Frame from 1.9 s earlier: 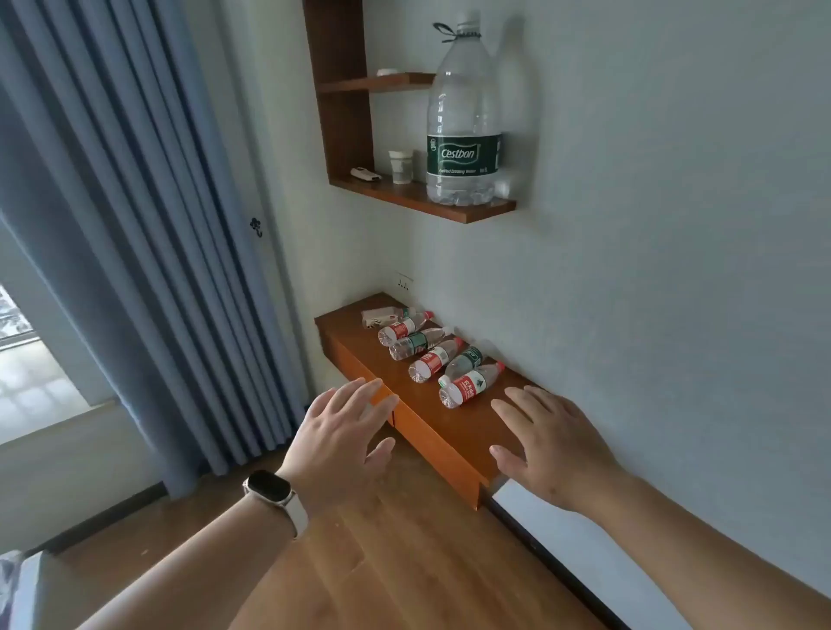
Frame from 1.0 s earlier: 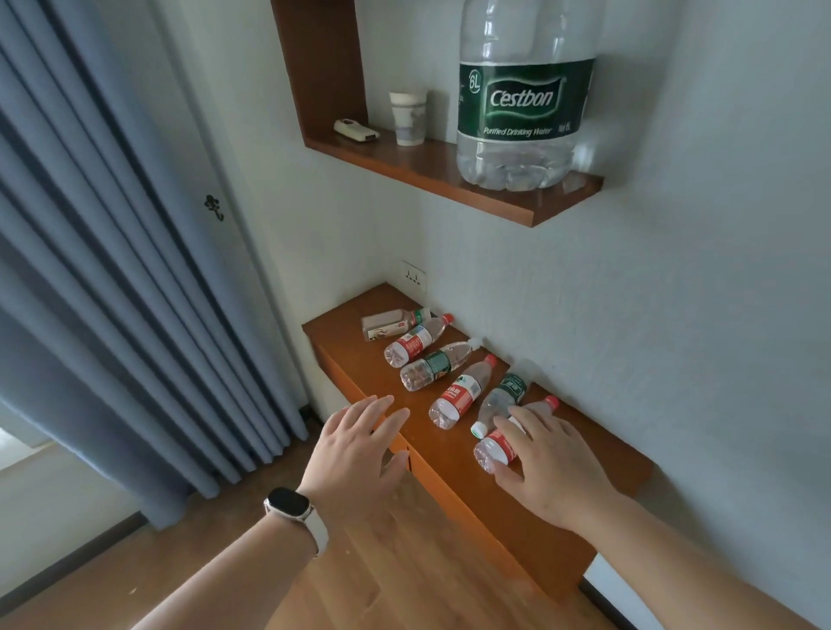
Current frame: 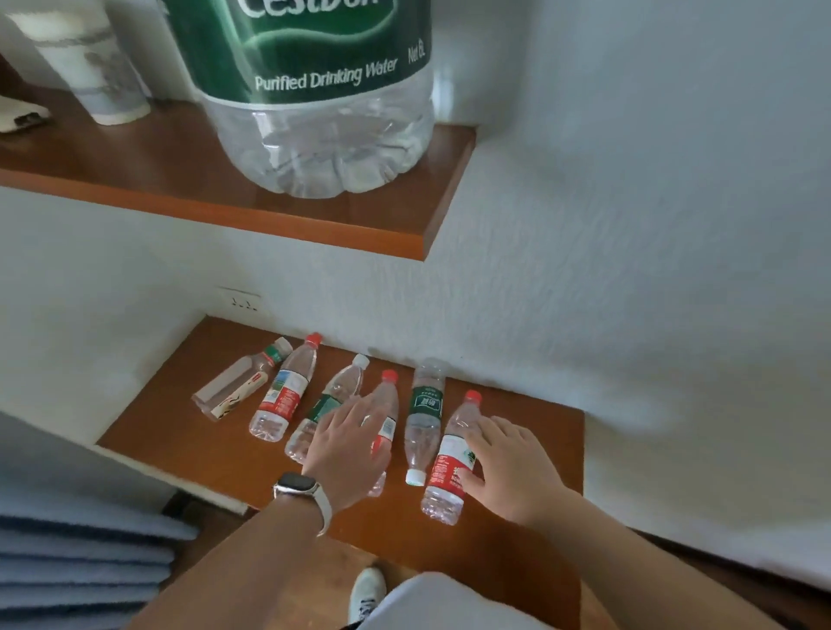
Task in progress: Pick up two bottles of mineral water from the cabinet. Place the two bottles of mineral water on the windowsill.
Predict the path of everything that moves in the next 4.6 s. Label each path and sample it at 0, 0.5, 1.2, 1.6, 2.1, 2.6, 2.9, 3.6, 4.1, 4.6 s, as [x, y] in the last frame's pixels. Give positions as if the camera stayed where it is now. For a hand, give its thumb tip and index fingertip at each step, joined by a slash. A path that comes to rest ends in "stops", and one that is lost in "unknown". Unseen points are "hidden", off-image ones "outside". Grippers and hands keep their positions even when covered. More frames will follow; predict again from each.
red-label water bottle: [383, 429] [383, 429] [386, 434] [380, 423] [344, 399] [200, 462] [42, 571] outside hidden hidden
red-label water bottle: [453, 459] [453, 459] [455, 454] [460, 448] [424, 419] [309, 425] [188, 488] outside outside outside
left hand: [393, 434]/[391, 394] [381, 433]/[383, 402] [396, 447]/[376, 430] [391, 436]/[379, 425] [359, 406]/[339, 393] [218, 467]/[195, 458] [71, 572]/[47, 564] outside outside unknown
right hand: [454, 469]/[458, 425] [438, 461]/[464, 431] [435, 456]/[469, 451] [441, 454]/[470, 441] [410, 430]/[429, 409] [298, 441]/[312, 410] [168, 511]/[193, 464] outside outside outside

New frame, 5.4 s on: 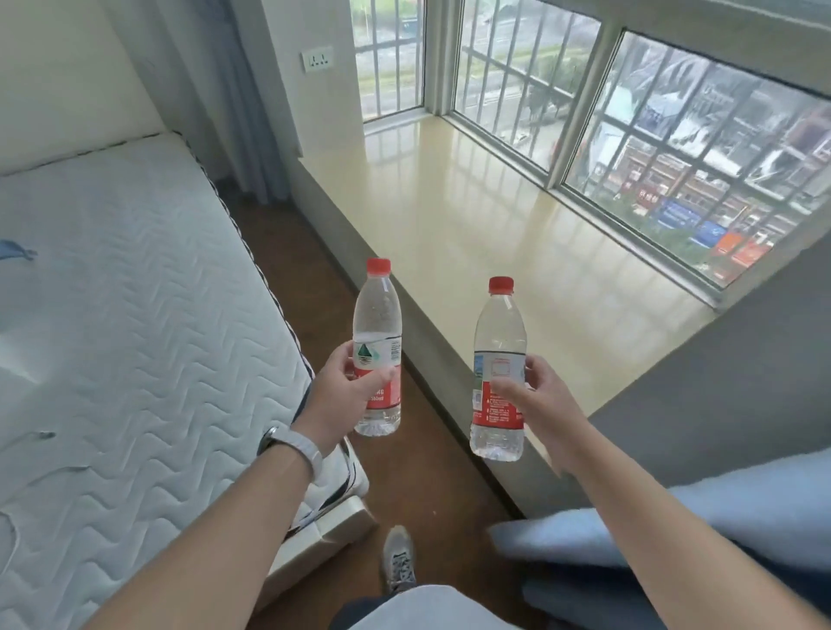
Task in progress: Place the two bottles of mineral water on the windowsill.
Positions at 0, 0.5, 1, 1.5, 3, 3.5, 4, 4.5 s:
red-label water bottle: [378, 349] [331, 258] [337, 204] [341, 155] [288, 105] [323, 75] [353, 67] [360, 66]
red-label water bottle: [499, 370] [436, 267] [414, 204] [404, 158] [337, 111] [369, 92] [392, 95] [387, 86]
left hand: [390, 366]/[378, 347] [341, 268]/[333, 257] [347, 210]/[337, 204] [351, 161]/[340, 155] [293, 108]/[288, 107] [328, 80]/[324, 78] [355, 72]/[352, 70] [358, 72]/[361, 68]
right hand: [488, 379]/[502, 359] [427, 275]/[439, 263] [409, 207]/[414, 202] [402, 161]/[403, 157] [332, 113]/[339, 109] [363, 91]/[372, 93] [385, 94]/[396, 96] [379, 86]/[393, 86]

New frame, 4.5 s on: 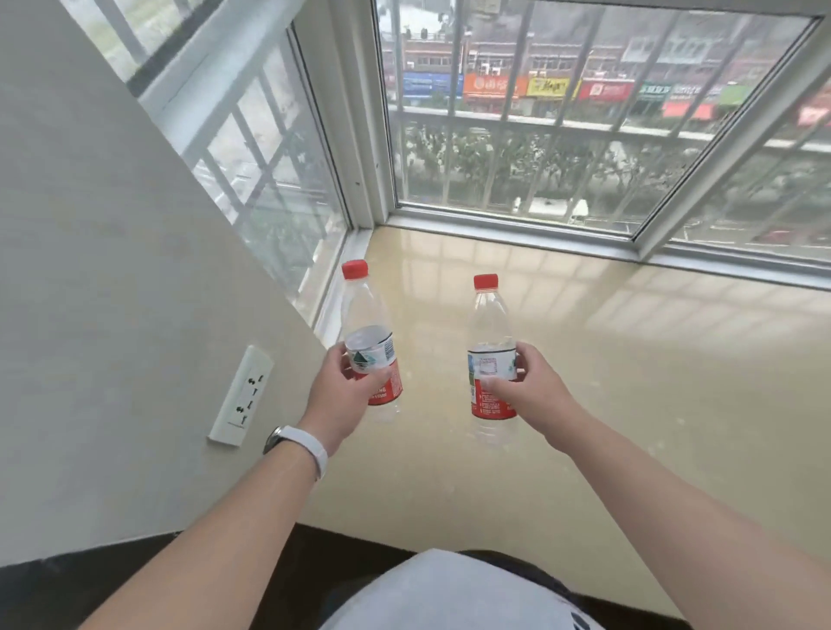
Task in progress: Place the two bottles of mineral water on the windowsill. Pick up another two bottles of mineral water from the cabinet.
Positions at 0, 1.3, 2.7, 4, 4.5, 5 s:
red-label water bottle: [370, 346] [376, 361] [380, 368] [386, 374] [386, 374] hidden
red-label water bottle: [492, 362] [427, 362] [419, 373] [422, 378] [422, 378] hidden
left hand: [388, 371]/[369, 346] [394, 372]/[369, 358] [392, 383]/[372, 365] [533, 471]/[541, 429] [818, 619]/outside outside
right hand: [484, 381]/[496, 349] [415, 379]/[432, 356] [418, 396]/[432, 365] [605, 524]/[634, 489] outside outside

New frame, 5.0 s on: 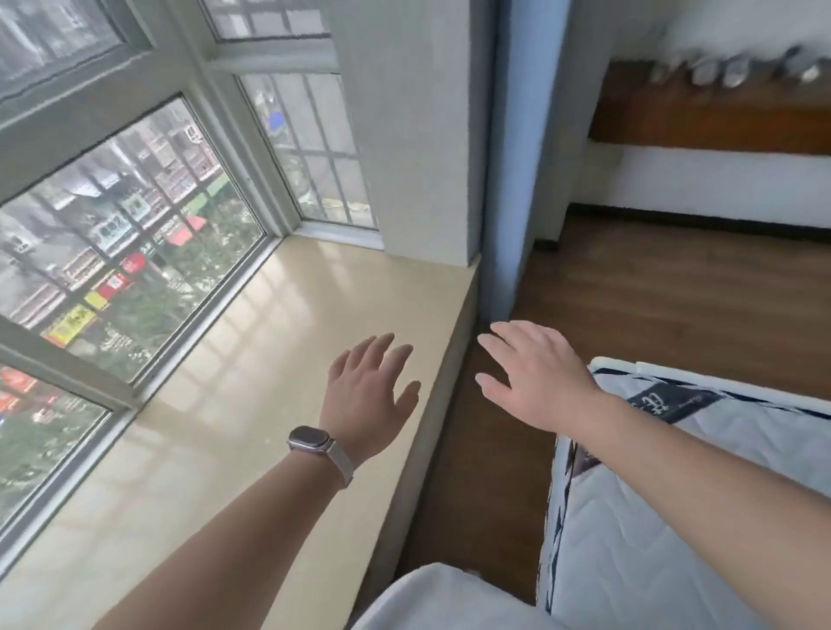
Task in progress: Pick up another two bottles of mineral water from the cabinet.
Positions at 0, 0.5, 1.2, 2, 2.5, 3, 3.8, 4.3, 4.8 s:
left hand: [413, 383]/[405, 352] [536, 301]/[531, 282] [542, 163]/[543, 159] [624, 108]/[628, 98] [694, 68]/[700, 55] [720, 44]/[724, 39] [755, 21]/[757, 14] [819, 7]/outside [816, 14]/[810, 5]
right hand: [484, 376]/[494, 351] [602, 321]/[616, 310] [587, 170]/[601, 157] [671, 107]/[681, 111] [738, 67]/[751, 63] [765, 35]/[777, 36] [804, 10]/[814, 12] outside outside

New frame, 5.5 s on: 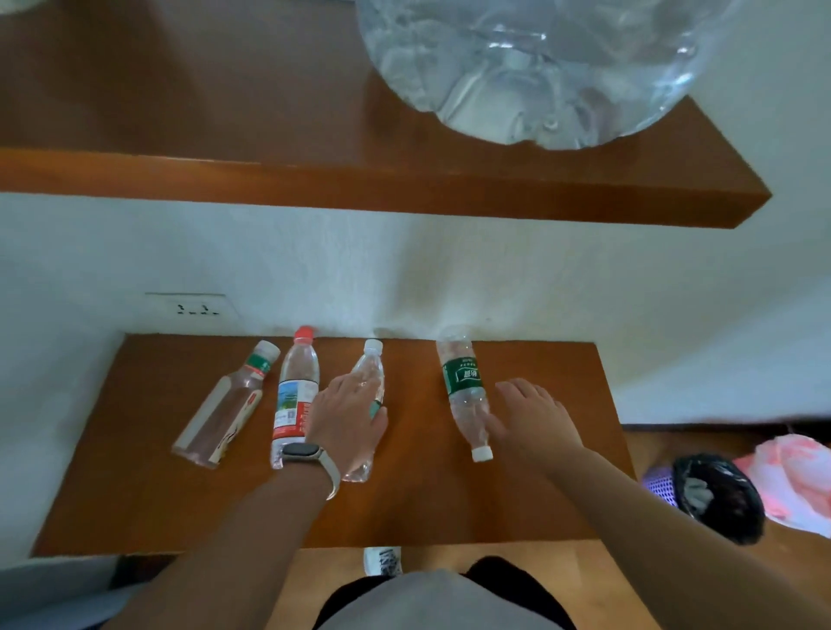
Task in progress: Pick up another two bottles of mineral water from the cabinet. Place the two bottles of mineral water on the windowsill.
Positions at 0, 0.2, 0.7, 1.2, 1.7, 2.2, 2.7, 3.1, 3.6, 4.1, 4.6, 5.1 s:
green-label bottle with water: [367, 403] [367, 403] [370, 404] [370, 427] [348, 429] [255, 563] outside hidden hidden hidden hidden hidden
empty-looking green-label bottle: [465, 391] [465, 391] [457, 391] [454, 387] [421, 390] [351, 467] outside hidden hidden hidden hidden hidden
left hand: [386, 407]/[376, 379] [385, 404]/[373, 374] [387, 411]/[351, 390] [387, 427]/[348, 413] [379, 426]/[318, 419] [293, 560]/[225, 574] outside unknown
right hand: [483, 407]/[495, 382] [470, 393]/[489, 362] [447, 400]/[460, 395] [453, 400]/[454, 387] [429, 409]/[419, 379] [361, 503]/[339, 461] outside unknown

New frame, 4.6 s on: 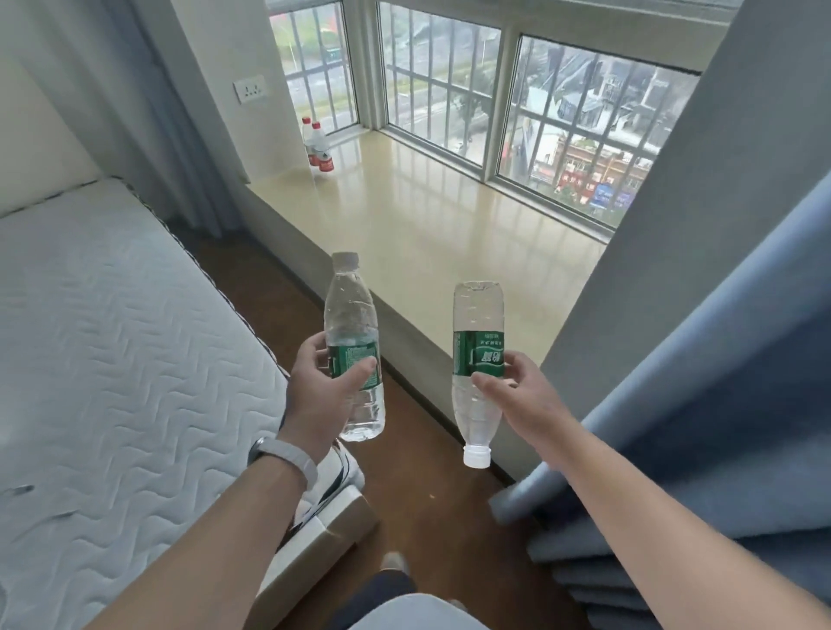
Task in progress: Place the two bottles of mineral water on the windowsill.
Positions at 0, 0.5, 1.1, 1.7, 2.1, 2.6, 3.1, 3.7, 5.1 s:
green-label bottle with water: [353, 351] [341, 258] [275, 185] [284, 134] [291, 124] [278, 132] [293, 142] [328, 165] [306, 139]
empty-looking green-label bottle: [478, 369] [432, 258] [354, 178] [344, 142] [351, 140] [328, 146] [328, 159] [348, 182] [333, 143]
left hand: [371, 358]/[340, 333] [352, 261]/[332, 247] [287, 186]/[265, 178] [293, 136]/[277, 132] [299, 129]/[285, 121] [284, 134]/[276, 130] [296, 148]/[293, 142] [329, 173]/[325, 166] [295, 148]/[302, 144]
right hand: [474, 374]/[484, 356] [427, 259]/[437, 254] [349, 176]/[357, 175] [341, 138]/[346, 142] [348, 137]/[354, 141] [324, 146]/[335, 152] [326, 164]/[339, 167] [345, 187]/[356, 189] [330, 151]/[346, 152]

